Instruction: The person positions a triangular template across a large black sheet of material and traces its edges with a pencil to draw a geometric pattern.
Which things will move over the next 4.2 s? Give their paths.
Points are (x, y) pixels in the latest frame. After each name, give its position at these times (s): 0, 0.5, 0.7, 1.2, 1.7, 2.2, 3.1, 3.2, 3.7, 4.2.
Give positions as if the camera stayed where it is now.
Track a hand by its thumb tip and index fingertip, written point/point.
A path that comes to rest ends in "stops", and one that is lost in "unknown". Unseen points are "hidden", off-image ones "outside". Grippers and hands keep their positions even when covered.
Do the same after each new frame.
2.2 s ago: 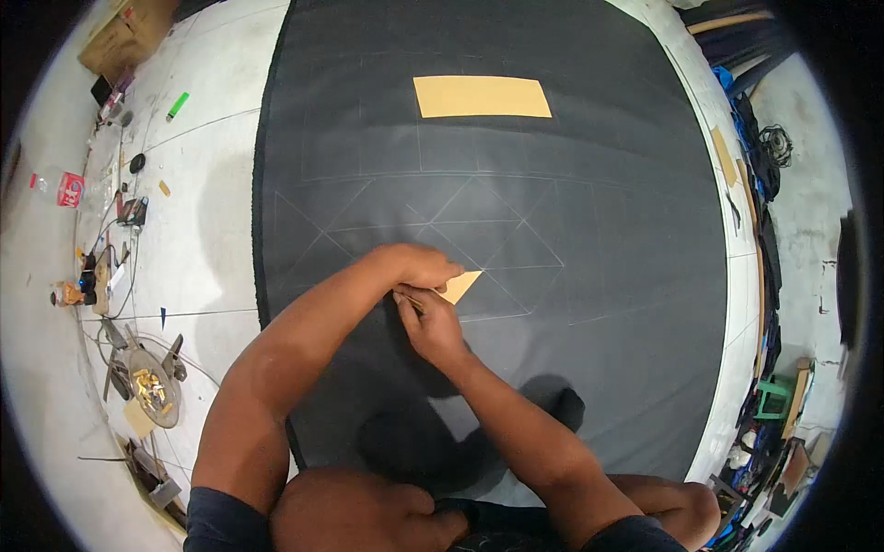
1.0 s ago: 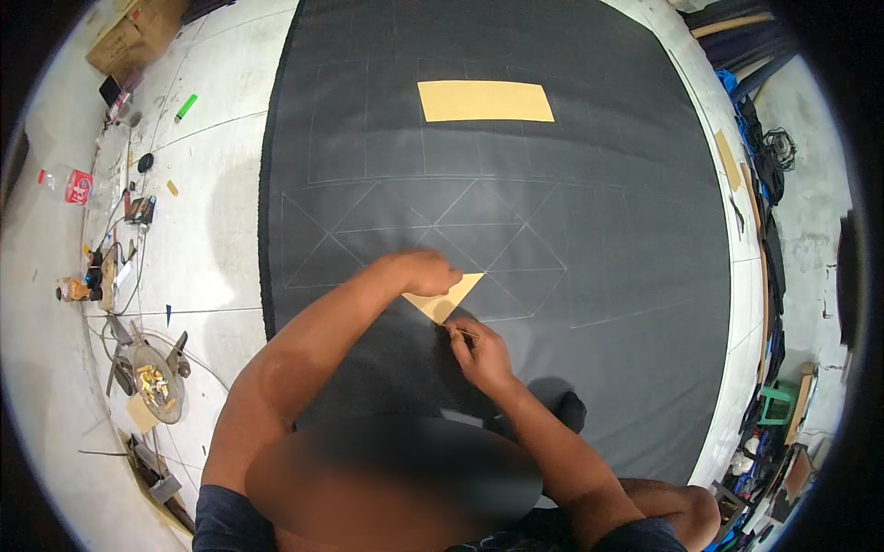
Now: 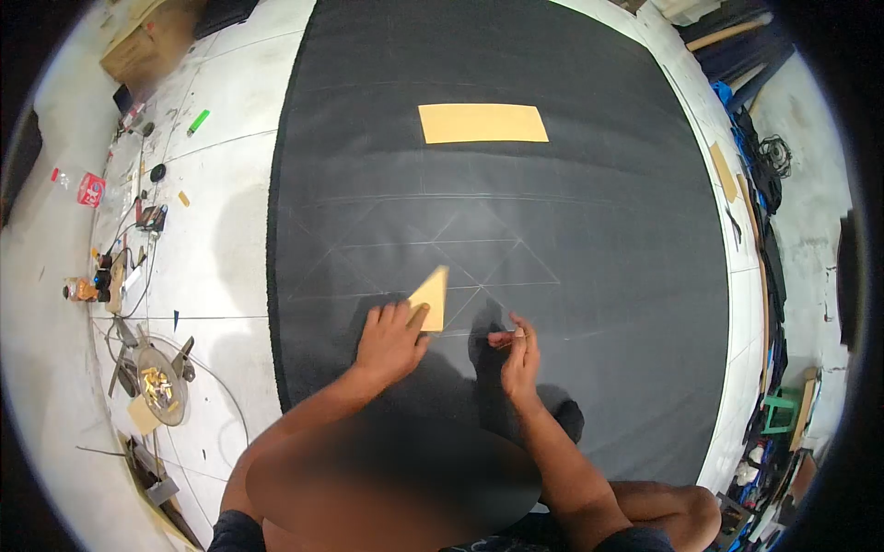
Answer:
tan triangular template: (428, 304) (388, 322) (386, 321) (385, 320) stops
thin pencil: (508, 333) (423, 366) (417, 364) (416, 362) (416, 362) (416, 363) (418, 362) (427, 352) (351, 330) (352, 329)
left hand: (424, 337)/(424, 307) (385, 347)/(377, 327) (393, 352)/(379, 327) (405, 363)/(399, 334) (404, 362)/(397, 333) (405, 363)/(398, 335) (407, 364)/(398, 334) (408, 364)/(399, 334) (412, 367)/(396, 331) (415, 371)/(400, 333)
right hand: (521, 329)/(505, 324) (419, 369)/(419, 346) (412, 372)/(414, 335) (411, 371)/(419, 332) (412, 371)/(420, 334) (412, 371)/(420, 334) (413, 368)/(422, 335) (420, 355)/(428, 332) (345, 328)/(348, 326) (343, 335)/(346, 329)

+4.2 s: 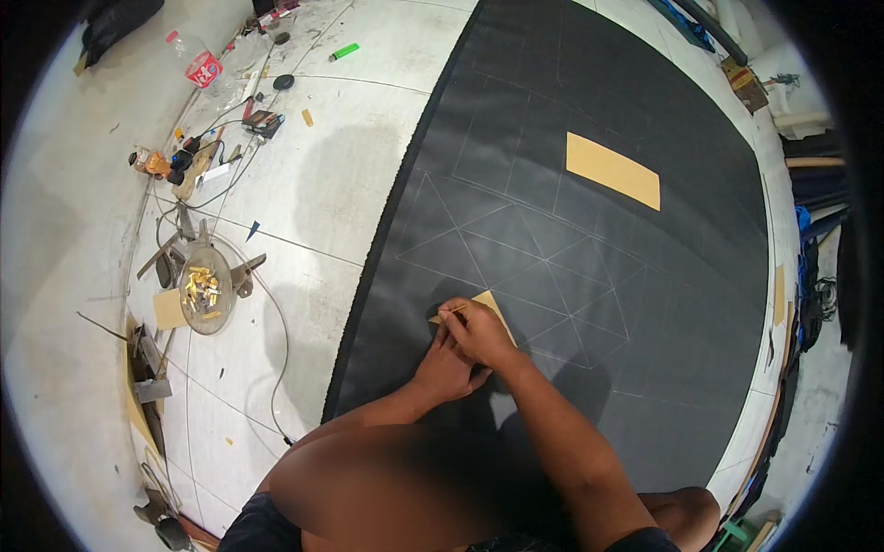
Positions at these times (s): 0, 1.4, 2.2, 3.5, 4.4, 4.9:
tan triangular template: (482, 309) (469, 313) (494, 328) (488, 328) (408, 294) (422, 293)
thin pencil: (452, 312) (490, 305) (459, 335) (485, 337) (530, 346) (538, 343)
left hand: (487, 371)/(488, 331) (489, 363)/(487, 327) (489, 322)/(469, 320) (497, 322)/(480, 316) (420, 316)/(418, 305) (443, 330)/(441, 303)
right hand: (442, 314)/(444, 309) (475, 307)/(475, 302) (451, 330)/(451, 323) (482, 339)/(484, 333) (535, 343)/(525, 343) (538, 345)/(528, 344)

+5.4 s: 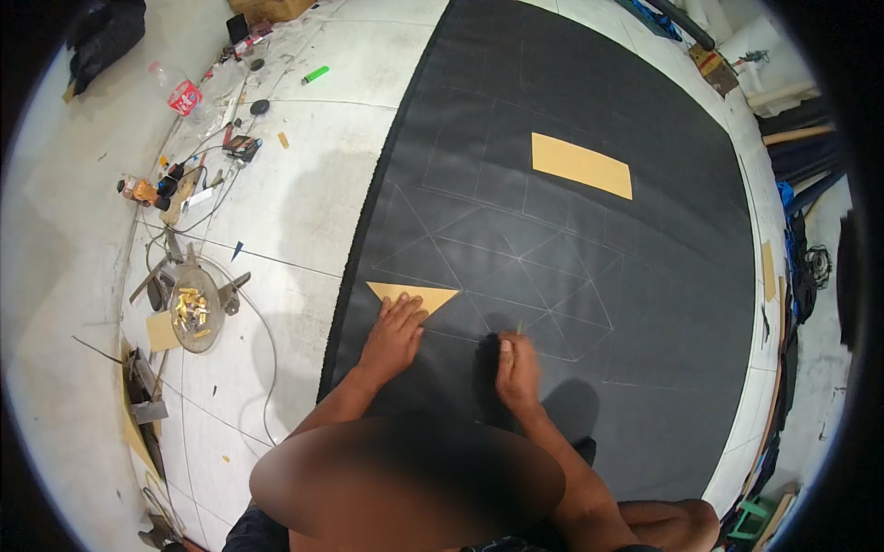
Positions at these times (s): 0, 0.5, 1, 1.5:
thin pencil: (518, 333) (457, 307) stops
left hand: (419, 330)/(424, 314) (418, 326)/(424, 309) (396, 312)/(386, 294) (396, 310)/(388, 291)
right hand: (508, 340)/(505, 337) (446, 333)/(448, 323) stops

